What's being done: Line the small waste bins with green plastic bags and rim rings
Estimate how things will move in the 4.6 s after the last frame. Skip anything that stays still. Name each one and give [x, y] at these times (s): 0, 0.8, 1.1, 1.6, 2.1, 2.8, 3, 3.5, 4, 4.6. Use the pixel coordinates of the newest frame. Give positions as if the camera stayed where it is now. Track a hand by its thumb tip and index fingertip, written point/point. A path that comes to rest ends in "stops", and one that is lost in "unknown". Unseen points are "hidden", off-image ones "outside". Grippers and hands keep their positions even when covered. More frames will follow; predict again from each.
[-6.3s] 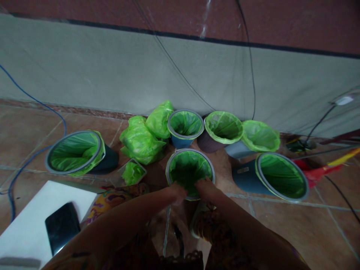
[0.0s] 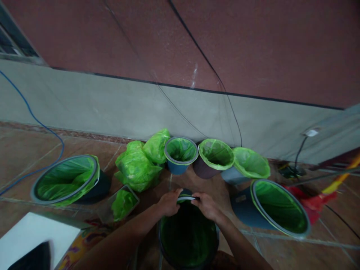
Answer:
blue bin with green liner and grey rim: [188, 229] [185, 228] [192, 224] [198, 222] [184, 228] [184, 228] [184, 229] [189, 227] [186, 229] [189, 225]
left hand: [179, 207]/[182, 193] [186, 205]/[187, 205] [180, 201]/[179, 202] [181, 204]/[179, 207] [183, 208]/[185, 207] [180, 209]/[179, 207] [183, 213]/[181, 210] [180, 211]/[177, 209] [186, 211]/[184, 210] [178, 208]/[177, 207]
right hand: [193, 201]/[190, 198] [190, 206]/[188, 206] [201, 199]/[200, 200] [208, 198]/[206, 191] [190, 207]/[186, 204] [194, 210]/[192, 205] [188, 211]/[188, 208] [197, 207]/[196, 204] [190, 211]/[188, 207] [204, 205]/[202, 202]

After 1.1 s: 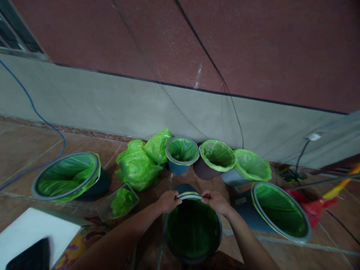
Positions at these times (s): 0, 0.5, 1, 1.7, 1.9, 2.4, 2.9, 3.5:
blue bin with green liner and grey rim: [192, 225] [198, 222] [184, 229] [184, 228] [184, 229] [189, 228] [186, 229] [189, 225]
left hand: [181, 202]/[179, 202] [182, 204]/[180, 207] [184, 209]/[186, 207] [181, 210]/[179, 207] [183, 213]/[182, 210] [181, 211]/[178, 209] [186, 211]/[184, 210] [178, 209]/[178, 207]
right hand: [202, 200]/[200, 200] [209, 199]/[206, 192] [190, 208]/[187, 205] [195, 211]/[193, 205] [189, 211]/[188, 209] [198, 207]/[197, 205] [190, 211]/[188, 208] [205, 206]/[202, 203]

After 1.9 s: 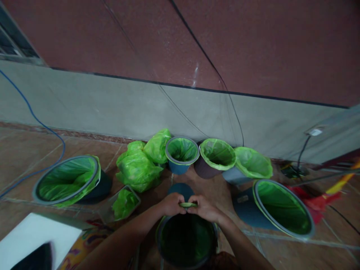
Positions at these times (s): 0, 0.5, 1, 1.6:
right hand: [190, 212]/[190, 209] [199, 207]/[198, 205] [192, 212]/[190, 208] [206, 205]/[204, 203]

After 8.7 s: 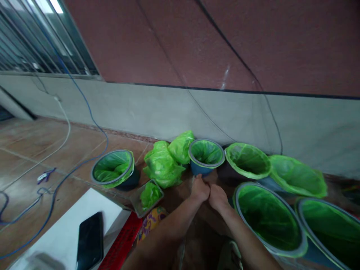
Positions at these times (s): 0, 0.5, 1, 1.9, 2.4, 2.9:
blue waste bin: [116, 171] [109, 171] [110, 167] [200, 196] stops
grey rim ring: [112, 167] [107, 167] [108, 163] [200, 192] [201, 191] [201, 188]
green plastic bag: [113, 169] [108, 169] [108, 165] [199, 195] stops
left hand: [206, 183]/[202, 172] [99, 171]/[95, 172] [94, 173]/[95, 174] [178, 188]/[179, 185] [180, 186]/[182, 183] [181, 181]/[180, 179]
right hand: [208, 190]/[204, 186] [149, 182]/[148, 178] [124, 171]/[122, 171] [218, 211]/[216, 214] [209, 206]/[210, 209] [217, 205]/[221, 211]

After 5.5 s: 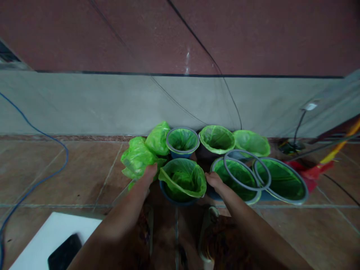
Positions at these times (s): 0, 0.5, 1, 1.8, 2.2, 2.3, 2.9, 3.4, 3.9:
right hand: [201, 172]/[202, 175] [202, 176]/[200, 174] [202, 168]/[200, 164] [199, 163]/[197, 164] [204, 170]/[205, 163] [200, 171]/[202, 162] [194, 166]/[194, 171] [196, 164]/[196, 170] [201, 163]/[200, 168]

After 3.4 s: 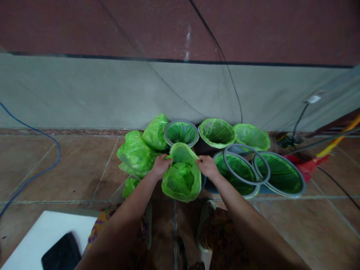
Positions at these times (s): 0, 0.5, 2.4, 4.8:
left hand: [174, 160]/[172, 162] [173, 156]/[173, 157] [162, 160]/[162, 162] [156, 172]/[164, 165]
right hand: [196, 160]/[196, 166] [201, 159]/[200, 164] [209, 164]/[214, 163] [217, 170]/[218, 164]

